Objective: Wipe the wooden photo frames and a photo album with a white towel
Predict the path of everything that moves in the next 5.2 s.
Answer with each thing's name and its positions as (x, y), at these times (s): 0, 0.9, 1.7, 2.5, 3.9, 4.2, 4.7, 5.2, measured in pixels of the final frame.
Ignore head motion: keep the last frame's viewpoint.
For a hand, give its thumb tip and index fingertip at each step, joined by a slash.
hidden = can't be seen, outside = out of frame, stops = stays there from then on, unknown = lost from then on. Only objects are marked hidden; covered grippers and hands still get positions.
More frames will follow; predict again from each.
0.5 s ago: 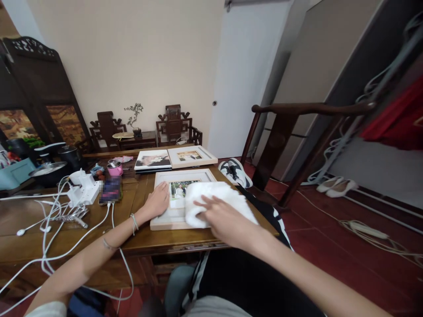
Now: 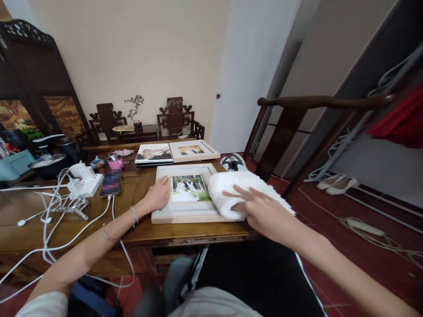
white towel: (239, 192) (169, 168) (219, 187) (220, 184) (205, 164) (210, 192) (201, 163) (205, 201)
right hand: (254, 215)/(231, 213) (180, 175)/(164, 176) (243, 202)/(222, 204) (240, 202)/(217, 201) (208, 176)/(194, 170) (224, 209)/(203, 209) (204, 176)/(190, 170) (216, 222)/(189, 218)

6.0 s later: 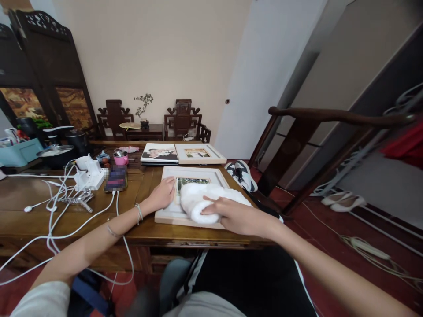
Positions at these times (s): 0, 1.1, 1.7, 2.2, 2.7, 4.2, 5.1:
white towel: (206, 200) (195, 198) (229, 181) (186, 170) (228, 193) (217, 172) (222, 198)
right hand: (225, 219)/(197, 219) (195, 219)/(172, 216) (250, 198)/(229, 191) (188, 180)/(180, 179) (247, 209)/(229, 212) (222, 186)/(210, 183) (230, 216)/(213, 218)

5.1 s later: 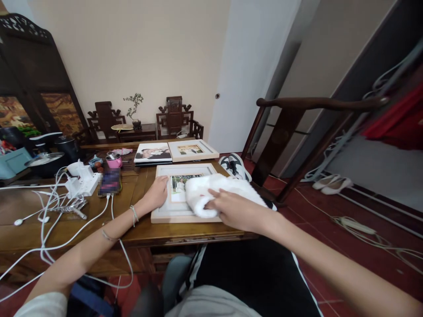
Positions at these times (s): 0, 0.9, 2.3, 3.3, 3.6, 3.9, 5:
white towel: (215, 193) (194, 195) (210, 169) (222, 192) (213, 193) (193, 196) (216, 192)
left hand: (165, 186)/(172, 180) (170, 178)/(172, 176) (169, 185)/(172, 178) stops
right hand: (224, 210)/(208, 213) (202, 210)/(187, 216) (222, 177)/(209, 181) (236, 209)/(215, 211) (222, 211)/(203, 213) (189, 210)/(179, 213) (236, 208)/(216, 210)

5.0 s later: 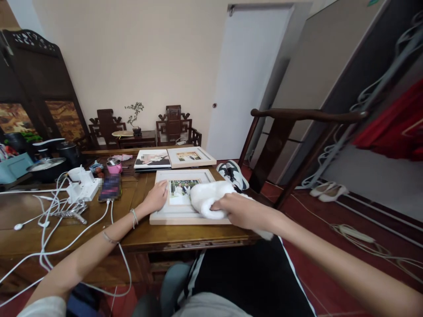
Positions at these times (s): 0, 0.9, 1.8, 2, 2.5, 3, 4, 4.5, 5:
white towel: (213, 197) (211, 204) (211, 202) (205, 180) (208, 195) (190, 173) (219, 198) (212, 182) (188, 199)
right hand: (232, 213)/(212, 215) (236, 221)/(215, 223) (217, 220)/(202, 221) (206, 194)/(190, 188) (214, 212)/(195, 213) (188, 183)/(175, 177) (237, 213)/(214, 213) (218, 196)/(203, 194) (184, 216)/(169, 215)

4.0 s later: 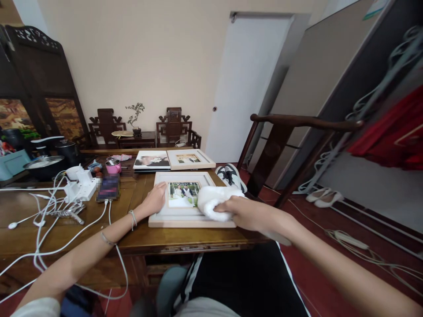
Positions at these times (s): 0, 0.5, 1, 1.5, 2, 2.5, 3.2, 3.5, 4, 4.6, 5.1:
white towel: (220, 201) (213, 184) (188, 201) (179, 176) (212, 191) (199, 194) (207, 182) (213, 206) (203, 178) (202, 174) (202, 207)
left hand: (164, 192)/(171, 187) (164, 191)/(169, 184) (166, 183)/(170, 181) (167, 183)/(164, 172) (171, 195)/(170, 187) (167, 191)/(170, 184) stops
right hand: (238, 216)/(215, 216) (218, 198)/(203, 196) (184, 218)/(169, 217) (175, 188)/(164, 184) (231, 203)/(211, 205) (198, 209)/(183, 207) (208, 196)/(193, 191) (221, 232)/(196, 220) (201, 193)/(187, 188) (201, 189)/(188, 181) (215, 228)/(190, 229)

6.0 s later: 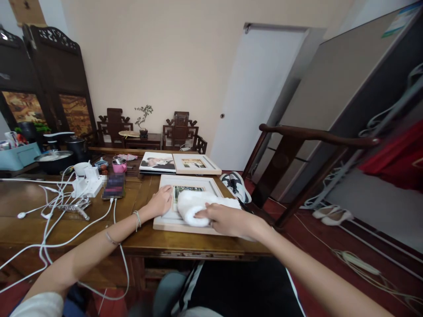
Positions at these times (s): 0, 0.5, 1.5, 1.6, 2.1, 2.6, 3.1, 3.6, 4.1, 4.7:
white towel: (202, 207) (197, 193) (217, 205) (220, 204) (226, 207) (186, 177) (218, 185) (216, 181) (227, 213) (223, 208)
right hand: (216, 222)/(193, 219) (200, 209)/(181, 208) (226, 221)/(206, 223) (225, 221)/(206, 224) (232, 229)/(212, 227) (190, 184)/(177, 181) (228, 195)/(214, 198) (223, 193)/(209, 188) (248, 234)/(221, 229) (242, 227)/(217, 226)

